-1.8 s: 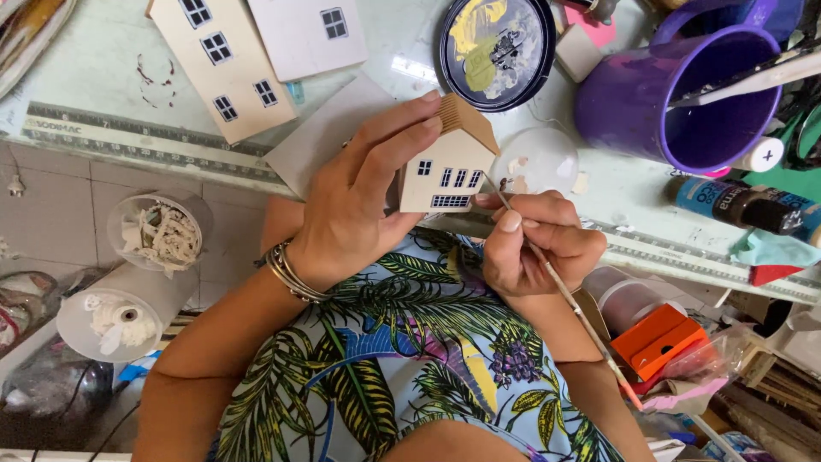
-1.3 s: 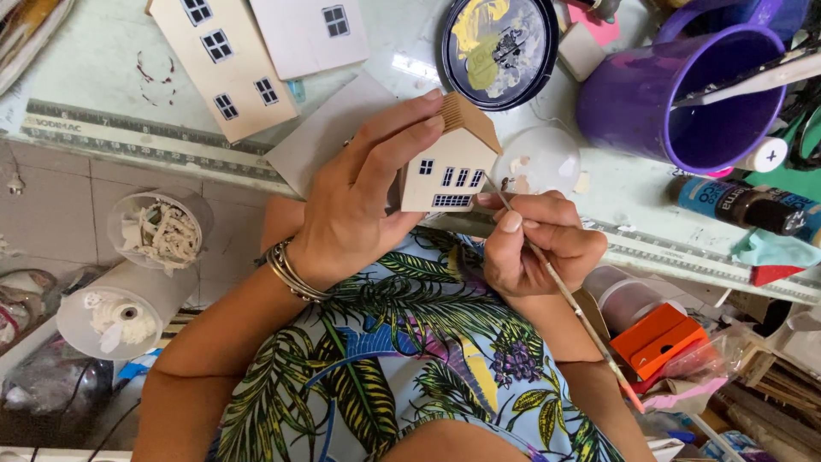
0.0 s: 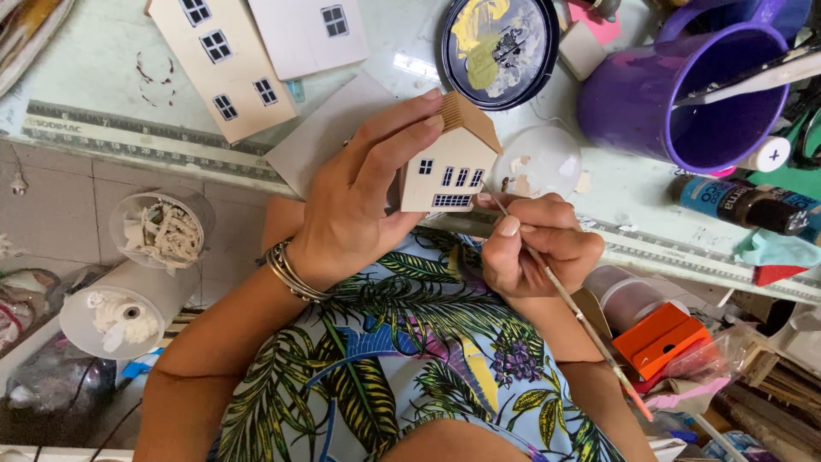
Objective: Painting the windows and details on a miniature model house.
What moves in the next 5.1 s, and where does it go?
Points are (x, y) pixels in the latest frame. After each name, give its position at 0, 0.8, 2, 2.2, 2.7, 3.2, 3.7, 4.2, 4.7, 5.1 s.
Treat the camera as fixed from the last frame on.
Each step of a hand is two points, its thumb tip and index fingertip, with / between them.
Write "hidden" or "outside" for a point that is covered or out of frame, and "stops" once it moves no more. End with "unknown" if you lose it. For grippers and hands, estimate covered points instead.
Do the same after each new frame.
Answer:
thin paintbrush with pink-tipped handle: (568, 299) (570, 306) (560, 306) (559, 301) (558, 300) (562, 302) (567, 303) (569, 305) (552, 302) (541, 300)
right hand: (506, 220)/(544, 242) (506, 223)/(542, 244) (499, 233)/(533, 249) (497, 226)/(510, 253) (496, 226)/(510, 253) (499, 226)/(532, 245) (505, 229)/(538, 245) (508, 232)/(547, 252) (506, 230)/(530, 243) (497, 228)/(516, 241)

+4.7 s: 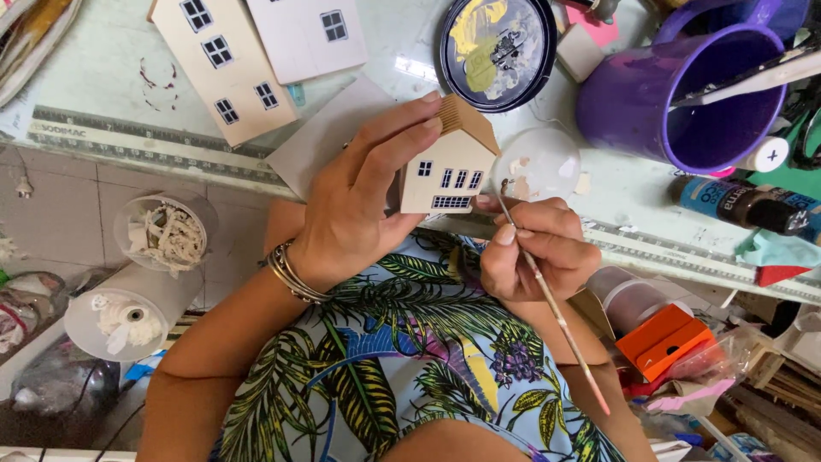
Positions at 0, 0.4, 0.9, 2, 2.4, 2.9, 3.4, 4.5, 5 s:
thin paintbrush with pink-tipped handle: (552, 302) (540, 299) (539, 298) (538, 295) (535, 295) (534, 296) (537, 294) (526, 299) (528, 300)
right hand: (505, 229)/(530, 243) (496, 227)/(516, 240) (495, 227)/(512, 239) (492, 227)/(509, 241) (491, 229)/(505, 240) (491, 225)/(515, 236) (492, 227)/(503, 239) (479, 229)/(491, 237) (482, 230)/(497, 237)

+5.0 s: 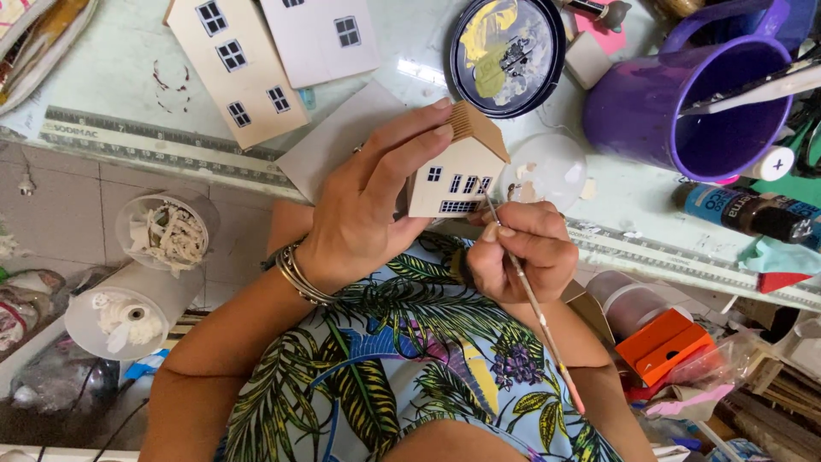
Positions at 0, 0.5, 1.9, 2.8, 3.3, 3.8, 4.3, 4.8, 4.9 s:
thin paintbrush with pink-tipped handle: (534, 302) (530, 305) (590, 326) (619, 282) (629, 293) (604, 308) (593, 309) (537, 298) (538, 297)
left hand: (449, 180)/(441, 131) (451, 183)/(441, 133) (460, 229)/(439, 111) (441, 205)/(461, 90) (427, 186)/(447, 89) (435, 207)/(466, 102) (440, 197)/(447, 133) (417, 191)/(448, 123) (415, 192)/(448, 124)
right hand: (488, 231)/(503, 239) (484, 239)/(492, 246) (551, 265)/(559, 276) (554, 218)/(568, 228) (593, 236)/(610, 237) (559, 251)/(569, 248) (523, 251)/(552, 255) (479, 231)/(492, 250) (478, 231)/(500, 245)

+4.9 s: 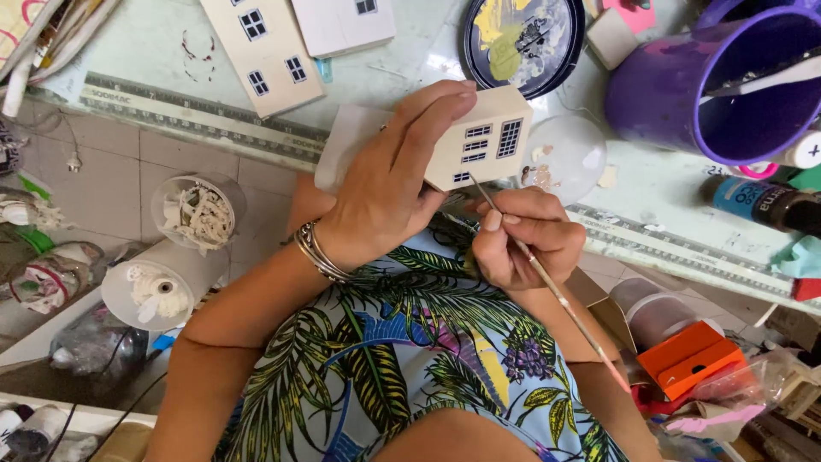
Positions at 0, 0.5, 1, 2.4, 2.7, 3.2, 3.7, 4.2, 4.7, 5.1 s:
right hand: (491, 215)/(513, 231) (485, 212)/(499, 234) (484, 211)/(498, 230) (495, 209)/(525, 225) (498, 208)/(527, 226) (502, 204)/(531, 226) (507, 203)/(536, 225) (509, 210)/(537, 224) (505, 204)/(532, 221) (504, 205)/(531, 222)

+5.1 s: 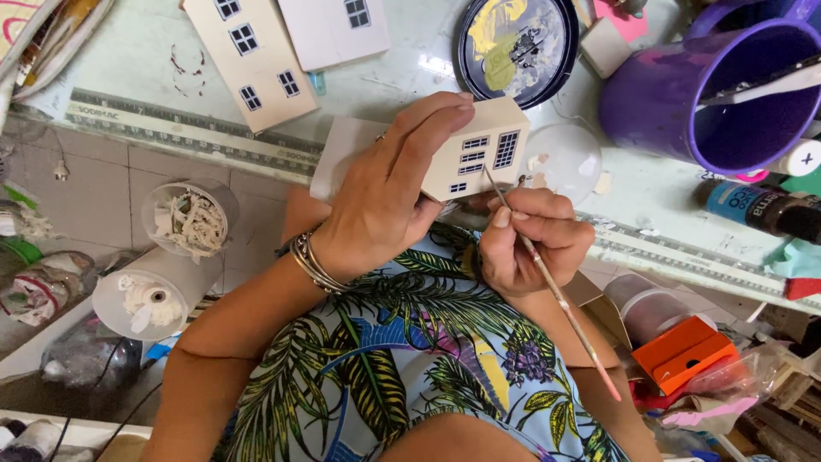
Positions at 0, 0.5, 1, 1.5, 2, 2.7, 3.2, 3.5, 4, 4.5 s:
thin paintbrush with pink-tipped handle: (552, 284) (555, 288) (635, 303) (624, 288) (597, 296) (573, 279) stops
left hand: (430, 181)/(463, 112) (430, 187)/(462, 112) (458, 173)/(474, 113) (450, 179)/(473, 118) (441, 173)/(466, 115) (429, 183)/(465, 120) (424, 192)/(465, 121) (424, 184)/(463, 121) stops
right hand: (504, 212)/(531, 228) (501, 214)/(529, 231) (588, 242)/(599, 247) (576, 224)/(582, 232) (543, 244)/(577, 253) (516, 207)/(546, 221) stops

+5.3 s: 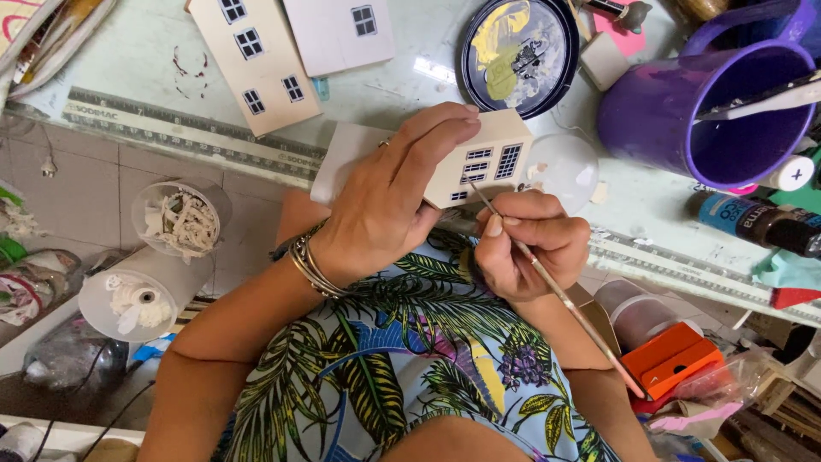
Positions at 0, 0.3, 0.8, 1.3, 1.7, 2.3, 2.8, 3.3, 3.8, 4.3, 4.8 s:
thin paintbrush with pink-tipped handle: (557, 289) (557, 289) (558, 289) (561, 286) (566, 286) (572, 284) (578, 283) (578, 294) (627, 309) (616, 315) (562, 299)
left hand: (424, 193)/(468, 125) (426, 197)/(467, 126) (424, 195)/(468, 125) (425, 190)/(466, 125) (428, 189)/(466, 125) (427, 189)/(466, 126) (427, 189)/(466, 126) (433, 191)/(469, 126) (454, 181)/(480, 129) (457, 177)/(471, 125) (428, 198)/(472, 128)
right hand: (492, 220)/(524, 230) (491, 220)/(524, 229) (492, 219)/(523, 231) (497, 217)/(527, 232) (502, 215)/(533, 231) (510, 215)/(540, 230) (518, 212)/(548, 231) (524, 230)/(554, 241) (578, 238)/(594, 256) (571, 244)/(593, 262) (506, 223)/(537, 240)

